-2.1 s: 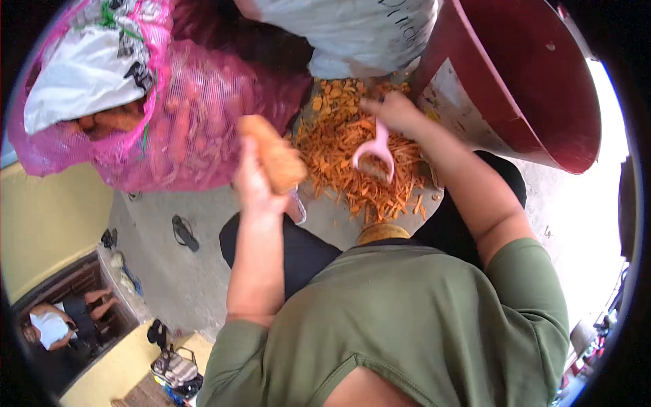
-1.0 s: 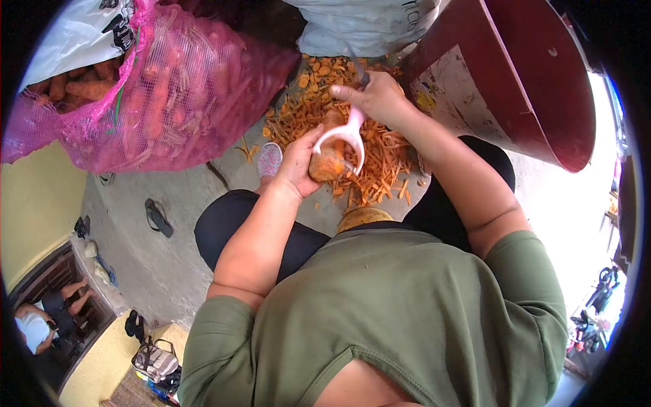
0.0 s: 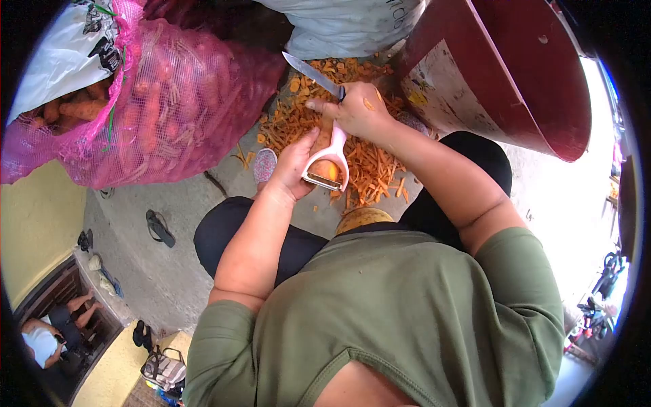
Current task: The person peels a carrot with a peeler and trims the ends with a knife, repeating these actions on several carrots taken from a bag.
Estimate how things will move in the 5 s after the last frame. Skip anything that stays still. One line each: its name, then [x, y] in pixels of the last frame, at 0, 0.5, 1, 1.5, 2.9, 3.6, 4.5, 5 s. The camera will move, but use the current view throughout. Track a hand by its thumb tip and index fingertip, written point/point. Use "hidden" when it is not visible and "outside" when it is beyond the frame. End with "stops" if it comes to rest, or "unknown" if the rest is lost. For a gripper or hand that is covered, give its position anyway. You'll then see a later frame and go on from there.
thick orange carrot: [324, 153] [332, 150] [328, 154] [327, 155] [334, 170] [326, 159] [328, 162] [334, 167]
pink Y-shaped peeler: [332, 157] [343, 149] [337, 155] [343, 142] [360, 106] [360, 101] [371, 87] [371, 96]
black-handled knife: [323, 81] [333, 73] [331, 76] [349, 75] [372, 48] [380, 42] [397, 35] [384, 40]
left hand: [316, 126]/[335, 134] [323, 130]/[340, 135] [318, 130]/[337, 136] [314, 128]/[335, 133] [329, 141]/[348, 149] [318, 133]/[338, 140] [320, 137]/[340, 143] [325, 140]/[347, 149]
right hand: [314, 108]/[347, 111] [318, 99]/[358, 104] [317, 104]/[348, 101] [323, 91]/[357, 96] [350, 65]/[383, 75] [355, 54]/[382, 75] [365, 52]/[385, 70] [364, 52]/[394, 72]

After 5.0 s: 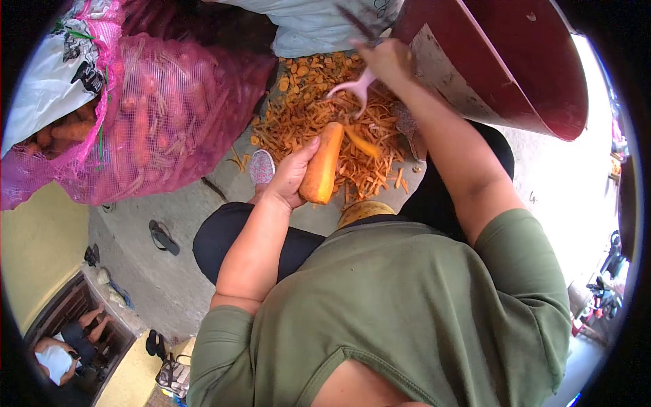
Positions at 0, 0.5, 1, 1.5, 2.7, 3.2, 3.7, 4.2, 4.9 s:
pink Y-shaped peeler: [356, 89] [346, 101] [334, 135] [331, 150] [342, 100] [349, 88] [354, 82] [351, 91] [330, 133]
black-handled knife: [364, 31] [352, 41] [322, 69] [305, 78] [353, 39] [361, 30] [368, 24] [356, 31] [328, 66]
left hand: [311, 137]/[334, 145] [314, 137]/[335, 144] [311, 136]/[332, 142] [309, 132]/[330, 139] [302, 132]/[325, 135] stops
right hand: [344, 45]/[378, 62] [330, 54]/[365, 67] [305, 88]/[340, 89] [301, 101]/[332, 97] [328, 58]/[363, 69] [336, 43]/[368, 65] [349, 40]/[377, 59] [338, 46]/[369, 65] [306, 78]/[342, 88]

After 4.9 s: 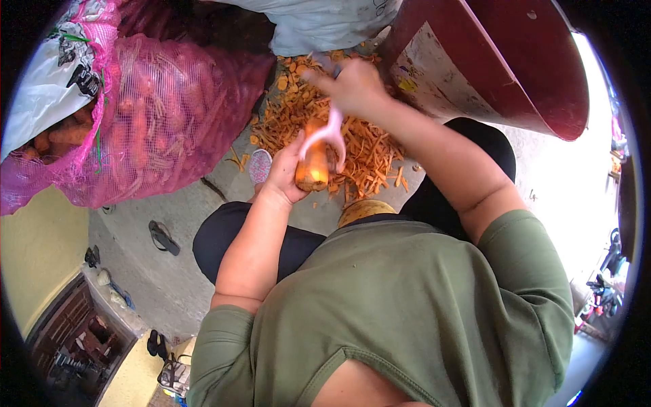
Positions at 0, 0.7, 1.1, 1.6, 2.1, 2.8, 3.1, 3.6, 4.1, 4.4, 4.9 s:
thick orange carrot: [313, 159] [319, 168] [315, 158] [317, 156] [318, 156] [309, 165] [299, 153] [302, 152] [297, 140] [303, 152] [306, 155]
pink Y-shaped peeler: [330, 133] [335, 130] [324, 158] [326, 156] [327, 155] [362, 125] [371, 186] [365, 182] [377, 151] [397, 131] [385, 174]
black-handled knife: [328, 65] [327, 67] [301, 82] [301, 82] [303, 81] [345, 72] [322, 138] [323, 138] [332, 118] [346, 100] [321, 113]
left hand: [299, 132]/[324, 139] [307, 136]/[332, 147] [301, 131]/[324, 134] [303, 132]/[324, 138] [306, 134]/[326, 140] [320, 165]/[313, 143] [311, 157]/[301, 146] [310, 157]/[297, 143] [323, 145]/[307, 124] [294, 167]/[297, 129] [323, 164]/[316, 146]
right hand: [305, 78]/[342, 88] [310, 80]/[342, 88] [294, 99]/[332, 105] [292, 102]/[327, 105] [296, 100]/[331, 103] [332, 85]/[364, 94] [335, 155]/[352, 152] [346, 157]/[352, 153] [349, 155]/[350, 151] [338, 123]/[339, 132] [337, 137]/[351, 133]

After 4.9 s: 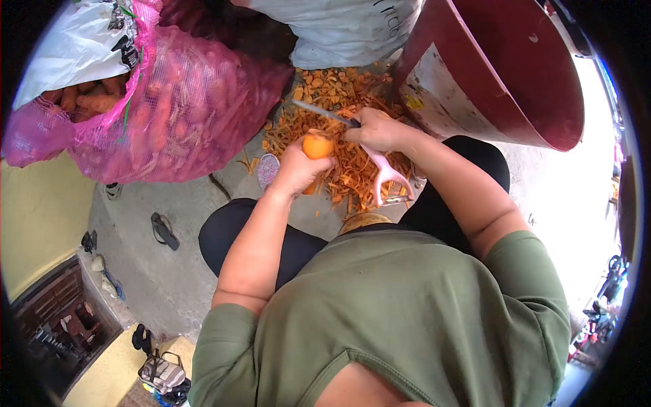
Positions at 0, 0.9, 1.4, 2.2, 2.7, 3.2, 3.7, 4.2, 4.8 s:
thick orange carrot: [317, 153] [320, 153] [319, 143] [320, 144] [319, 140] [313, 140] [305, 135] [312, 134] [497, 38]
pink Y-shaped peeler: [388, 175] [395, 164] [394, 176] [392, 175] [376, 188] [378, 176] [377, 177] [375, 164] [389, 164]
black-handled knife: [335, 116] [366, 125] [332, 136] [328, 136] [324, 138] [334, 132] [324, 123] [341, 113] [362, 81]
left hand: [332, 161]/[327, 146] [332, 164]/[332, 149] [333, 154]/[326, 138] [328, 151]/[321, 130] [320, 146]/[314, 131] [318, 145]/[310, 129] [319, 145]/[313, 125] [325, 135]/[323, 122] [106, 77]/[104, 75]
right hand: [347, 137]/[360, 137] [377, 138]/[382, 138] [346, 143]/[361, 141] [348, 142]/[355, 140] [345, 146]/[355, 145] [357, 137]/[364, 138] [339, 135]/[352, 135] [355, 133]/[363, 132] [357, 109]/[376, 122]

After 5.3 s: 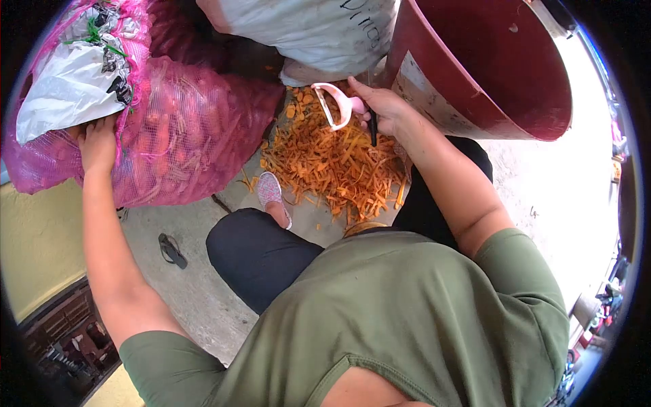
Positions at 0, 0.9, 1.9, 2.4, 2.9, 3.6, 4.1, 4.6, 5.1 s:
tapered orange carrot: hidden [299, 141] [307, 155] [306, 161] [309, 162] stops
pink Y-shaped peeler: [341, 105] [318, 117] [341, 89] [323, 124] [335, 105] [332, 102] [328, 117] [335, 112] [336, 101]
black-handled knife: [372, 118] [325, 59] [351, 38] [318, 68] [337, 51] [338, 44] [337, 52] [333, 56] [339, 48]
left hand: [108, 129]/[108, 112] [284, 123]/[305, 115] [296, 142]/[312, 133] [294, 142]/[310, 141] [300, 144]/[317, 146] [300, 144]/[318, 148] stops
right hand: [352, 78]/[349, 99] [316, 77]/[348, 92] [341, 52]/[363, 65] [313, 85]/[339, 89] [329, 68]/[356, 73] [328, 65]/[354, 70] [322, 79]/[347, 81] [328, 81]/[357, 81] [330, 68]/[359, 76]

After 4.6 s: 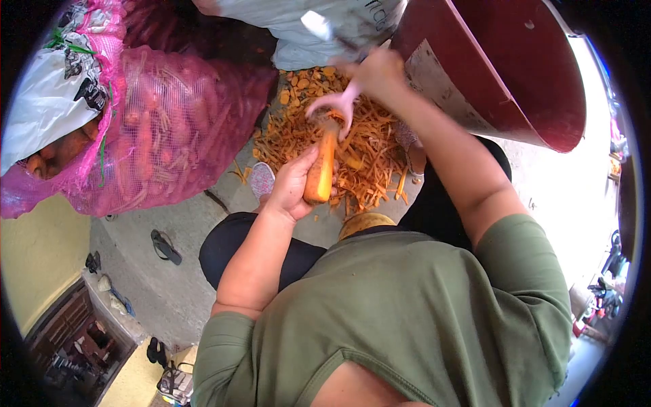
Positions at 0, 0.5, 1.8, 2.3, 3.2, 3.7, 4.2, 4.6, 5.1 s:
tapered orange carrot: [322, 169] [319, 165] [313, 168] stops
pink Y-shaped peeler: [341, 104] [343, 91] [336, 102] [333, 115] [332, 106] [336, 100] [327, 119] [327, 122] [323, 153]
black-handled knife: [340, 40] [347, 31] [341, 36] [328, 47] [333, 41] [339, 36] [323, 52] [320, 55] [303, 84]
right hand: [334, 68]/[367, 69] [336, 54]/[369, 64] [333, 62]/[358, 70] [326, 72]/[352, 74] [326, 64]/[354, 72] [333, 60]/[357, 64] [318, 74]/[344, 77] [317, 79]/[341, 81] [303, 105]/[329, 102]

